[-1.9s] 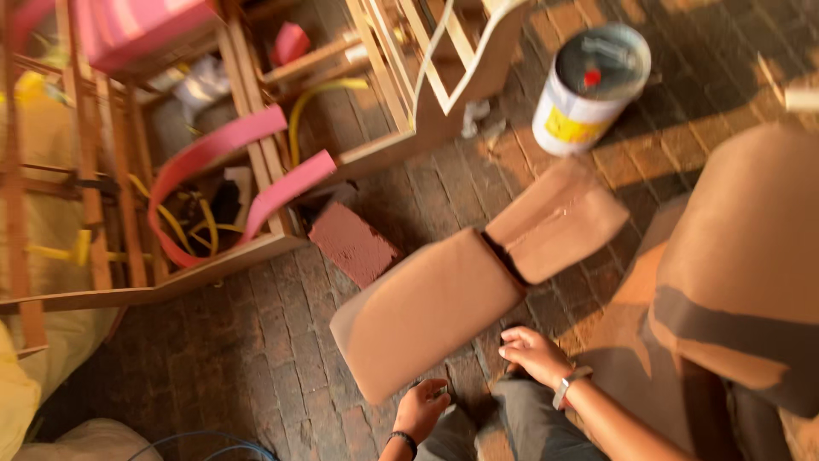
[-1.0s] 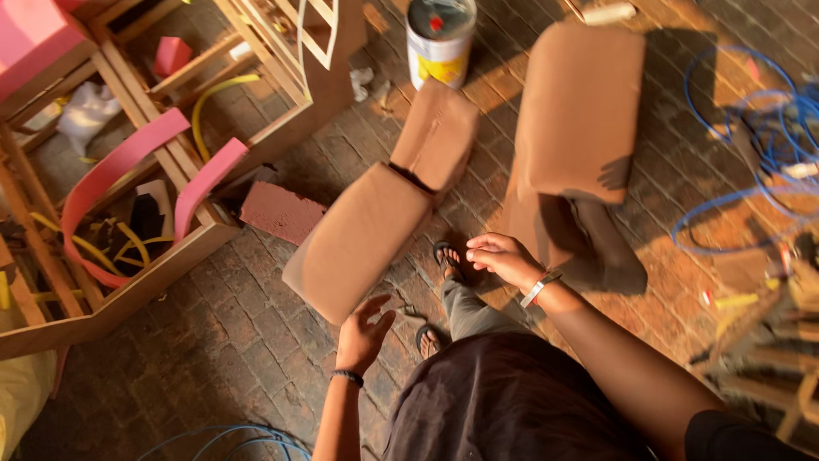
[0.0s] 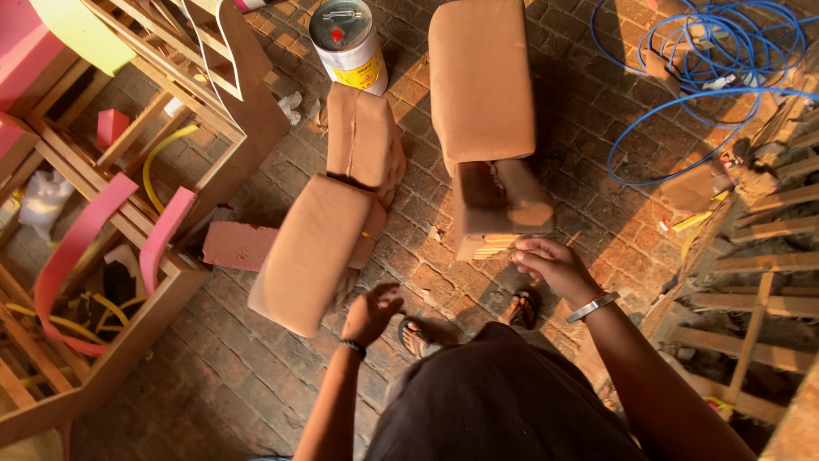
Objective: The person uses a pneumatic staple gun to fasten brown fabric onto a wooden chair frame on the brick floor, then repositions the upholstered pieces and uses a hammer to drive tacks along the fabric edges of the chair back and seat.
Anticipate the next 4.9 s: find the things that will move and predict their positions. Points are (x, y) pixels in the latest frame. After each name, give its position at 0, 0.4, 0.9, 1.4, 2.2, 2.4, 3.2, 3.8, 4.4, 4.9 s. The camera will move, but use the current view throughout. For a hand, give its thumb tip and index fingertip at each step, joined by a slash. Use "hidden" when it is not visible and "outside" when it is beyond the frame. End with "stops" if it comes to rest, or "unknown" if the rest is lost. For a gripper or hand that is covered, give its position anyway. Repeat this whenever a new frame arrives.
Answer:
large brown upholstered chair piece: (489, 128) (489, 128) (489, 128) (489, 128) (489, 128) (489, 128) (489, 128) (482, 130) (482, 135) (464, 140)
left hand: (400, 300)/(396, 285) (440, 271)/(431, 254) (425, 288)/(418, 273) (421, 288)/(416, 272) (417, 299)/(410, 284) (414, 299)/(409, 283) (358, 319)/(358, 305) (365, 295)/(364, 287) (316, 287)/(319, 281) (282, 293)/(287, 289)
right hand: (522, 254)/(517, 247) (551, 227)/(545, 224) (551, 239)/(545, 238) (547, 250)/(540, 248) (536, 249)/(530, 250) (528, 252)/(522, 253) (451, 272)/(448, 273) (485, 210)/(481, 230) (478, 201)/(474, 216) (427, 199)/(417, 212)

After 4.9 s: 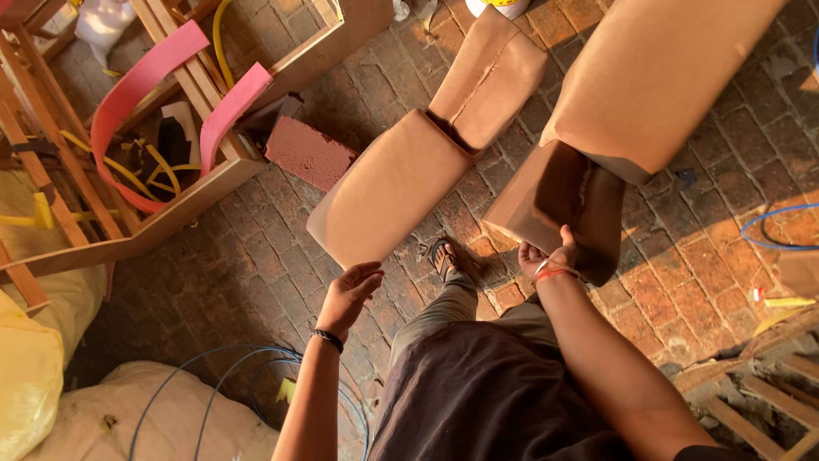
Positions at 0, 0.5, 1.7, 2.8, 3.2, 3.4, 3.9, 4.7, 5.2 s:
large brown upholstered chair piece: (614, 128) (618, 125) (610, 129) (622, 123) (641, 112) (636, 109) (642, 115) (614, 161) (614, 161)
left hand: (378, 275)/(378, 264) (403, 306)/(399, 292) (400, 394)/(394, 375) (438, 376)/(429, 356) (453, 361)/(443, 343) (455, 367)/(444, 349) (455, 356)/(447, 336) (386, 297)/(394, 284) (504, 320)/(511, 312)
right hand: (569, 217)/(547, 225) (569, 225)/(547, 236) (563, 199)/(532, 211) (554, 210)/(525, 219) (533, 210)/(520, 213) (530, 205)/(519, 214) (535, 212)/(523, 220) (541, 260)/(531, 264) (623, 453)/(616, 452)

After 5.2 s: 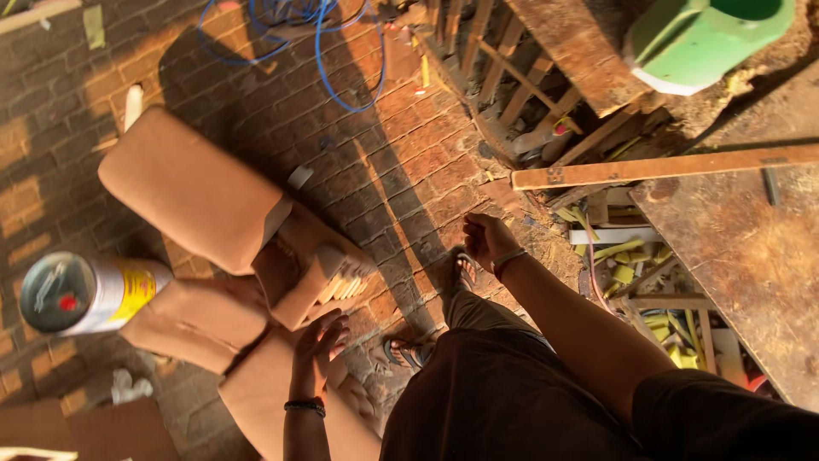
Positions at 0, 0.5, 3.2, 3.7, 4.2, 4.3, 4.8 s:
hammer with long wooden handle: hidden hidden outside outside outside outside (190, 17)
left hand: (336, 327)/(340, 315) (377, 249)/(379, 242) unknown
right hand: (469, 215)/(468, 221) (489, 164)/(488, 169) outside outside outside outside (180, 19)/(176, 21)

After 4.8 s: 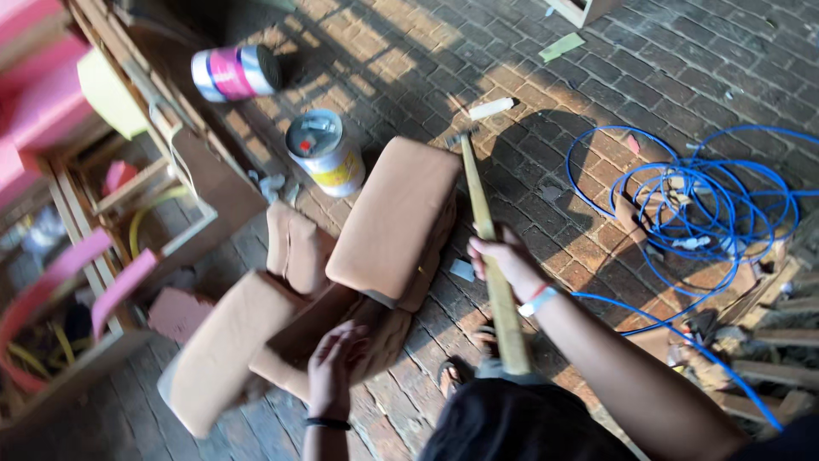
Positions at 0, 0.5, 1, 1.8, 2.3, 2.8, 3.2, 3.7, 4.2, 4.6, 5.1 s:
large brown upholstered chair piece: (374, 262) (374, 262) (374, 262) (374, 262) (390, 290) (394, 280) stops
hammer with long wooden handle: (488, 246) (359, 236) (327, 282) outside outside outside (277, 460) (276, 456) (277, 458) (283, 460) outside
left hand: (350, 333)/(356, 322) (275, 390)/(277, 381) (248, 379)/(258, 373) (289, 456)/(302, 438) (331, 372)/(343, 347) (337, 352)/(348, 331) (331, 343)/(342, 325) stops
right hand: (478, 241)/(481, 232) (345, 243)/(361, 245) (325, 282)/(322, 278) outside (301, 456)/(287, 453) (285, 424)/(288, 425) (277, 423)/(282, 424) (279, 423)/(283, 423) (283, 420)/(284, 424) (291, 424)/(292, 427) (298, 431)/(299, 434)

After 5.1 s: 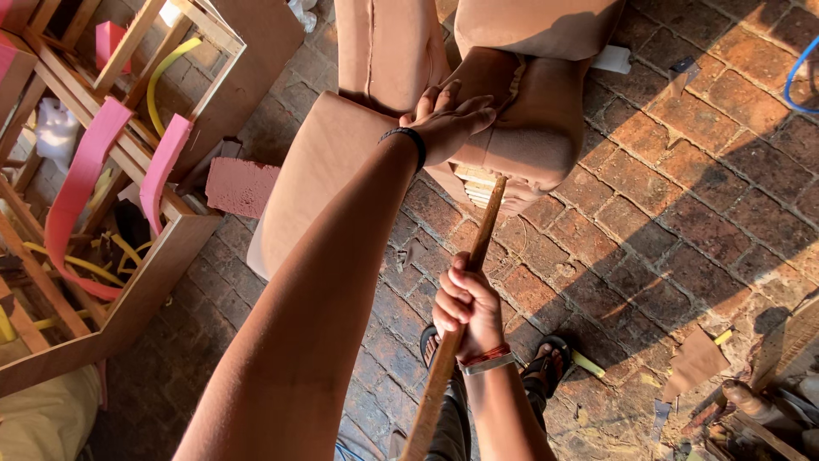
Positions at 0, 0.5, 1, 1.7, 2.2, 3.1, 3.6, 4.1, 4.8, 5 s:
large brown upholstered chair piece: (527, 51) (530, 54) (531, 54) (530, 57) (530, 57) (529, 64) stops
hammer with long wooden handle: (458, 314) (466, 322) (462, 315) (456, 312) (450, 311) (428, 308) (416, 305) (423, 307) (427, 311) (434, 311)
left hand: (493, 117)/(490, 95) (492, 119)/(489, 96) (487, 115)/(489, 98) (487, 117)/(489, 98) (487, 118)/(490, 99) (453, 156)/(491, 114) (454, 145)/(485, 123) (451, 146)/(489, 113) (448, 145)/(488, 116) (446, 163)/(487, 112)
right hand: (460, 268)/(462, 272) (468, 277)/(468, 282) (455, 272)/(457, 277) (442, 271)/(447, 279) (434, 270)/(440, 276) (446, 251)/(429, 267) (430, 248)/(415, 267) (436, 242)/(417, 257) (444, 247)/(422, 262) (453, 249)/(431, 266)

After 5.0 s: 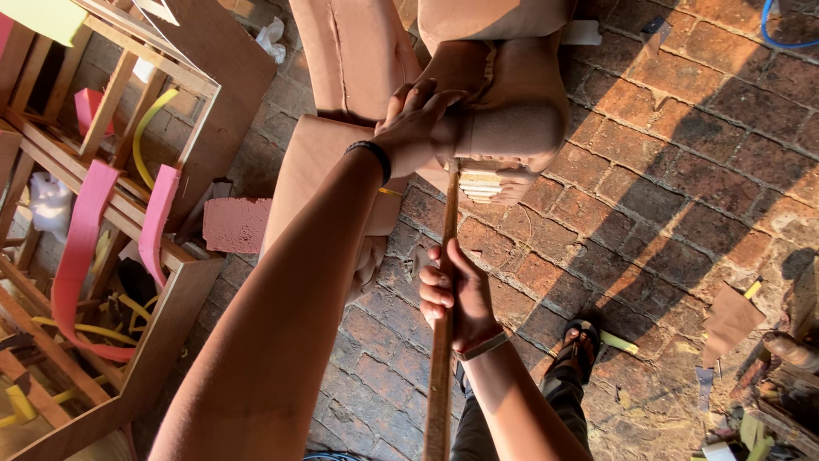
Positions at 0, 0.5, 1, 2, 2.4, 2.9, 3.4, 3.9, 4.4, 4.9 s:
large brown upholstered chair piece: (494, 41) (499, 41) (502, 40) (499, 43) (498, 35) (495, 35) (492, 35) (490, 33) (484, 27) (483, 33)
hammer with long wooden handle: (444, 307) (480, 310) (496, 314) (513, 326) (500, 318) (475, 314) (464, 302) (449, 301) (437, 298) (429, 303)
left hand: (431, 155)/(462, 95) (432, 145)/(449, 94) (495, 150)/(494, 89) (485, 132)/(500, 89) (448, 114)/(453, 85) (447, 139)/(468, 90) (455, 108)/(465, 76) (455, 111)/(464, 80) (463, 116)/(476, 87) (463, 122)/(476, 82)
right hand: (452, 240)/(433, 262) (490, 259)/(467, 277) (508, 263)/(486, 279) (522, 276)/(501, 290) (507, 267)/(486, 284) (482, 258)/(458, 273) (463, 232)/(443, 252) (451, 229)/(433, 250) (445, 221)/(425, 240) (425, 238)/(413, 252)

